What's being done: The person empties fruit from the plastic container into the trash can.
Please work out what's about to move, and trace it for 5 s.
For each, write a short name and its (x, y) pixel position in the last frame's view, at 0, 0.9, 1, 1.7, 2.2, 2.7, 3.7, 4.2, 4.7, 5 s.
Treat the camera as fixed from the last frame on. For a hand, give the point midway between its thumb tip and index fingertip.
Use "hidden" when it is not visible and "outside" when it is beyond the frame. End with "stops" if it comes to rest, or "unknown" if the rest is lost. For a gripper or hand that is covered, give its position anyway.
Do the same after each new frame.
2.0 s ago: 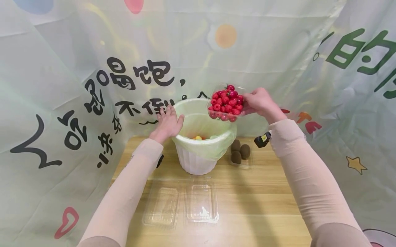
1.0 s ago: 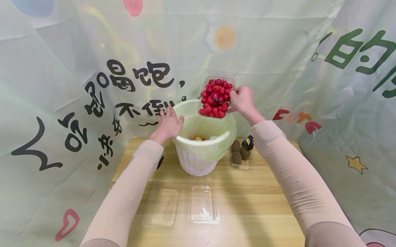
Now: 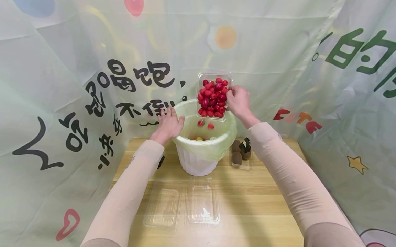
clear plastic container: (214, 96) (212, 96) (212, 96) (212, 93) (211, 92) (211, 89) (211, 87) (218, 87) (252, 93) (263, 109)
bunch of small red fruit: (213, 99) (211, 101) (211, 101) (211, 101) (210, 104) (212, 103) (201, 135) hidden hidden hidden
right hand: (231, 91) (230, 87) (230, 87) (230, 85) (230, 83) (230, 82) (229, 81) (237, 80) (271, 82) (286, 97)

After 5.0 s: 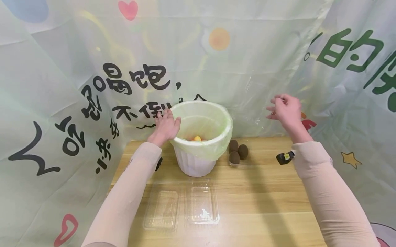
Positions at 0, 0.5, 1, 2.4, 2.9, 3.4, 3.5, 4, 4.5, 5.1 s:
clear plastic container: (258, 108) (265, 129) (258, 160) (244, 197) stops
right hand: (279, 96) (282, 127) (273, 154) (260, 188) (261, 185) (267, 169) (267, 165) (263, 155) (258, 154) (255, 155)

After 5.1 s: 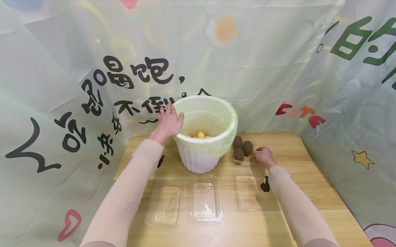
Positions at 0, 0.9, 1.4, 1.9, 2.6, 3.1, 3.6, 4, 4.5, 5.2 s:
clear plastic container: (243, 153) (244, 150) (251, 137) (254, 122) (252, 106) (242, 97) (227, 93) (222, 92) (216, 92) (213, 93)
three brown kiwis: (241, 148) (243, 145) (249, 134) (253, 120) (250, 103) (240, 95) (225, 92) (220, 91) (214, 93) (213, 93)
right hand: (260, 153) (260, 152) (267, 139) (272, 124) (270, 106) (260, 100) (246, 95) (242, 94) (236, 92) (234, 90)

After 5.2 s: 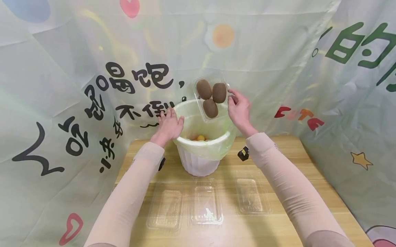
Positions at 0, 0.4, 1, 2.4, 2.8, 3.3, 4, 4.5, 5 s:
clear plastic container: (212, 97) (210, 96) (210, 94) (213, 91) (218, 88) (233, 90) (250, 97) (252, 104) (253, 114)
right hand: (232, 93) (231, 92) (231, 91) (236, 89) (240, 87) (253, 88) (271, 93) (274, 101) (272, 111)

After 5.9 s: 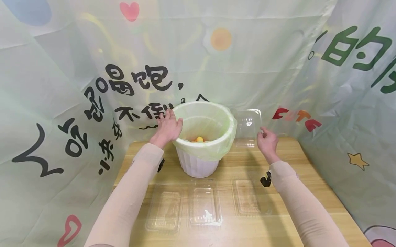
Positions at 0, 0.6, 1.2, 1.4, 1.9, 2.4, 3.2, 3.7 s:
clear plastic container: (247, 128) (243, 141) (241, 153) (241, 155) (240, 159) (241, 161) stops
right hand: (264, 130) (261, 143) (259, 149) (259, 151) (259, 155) (258, 157) (257, 158) unknown

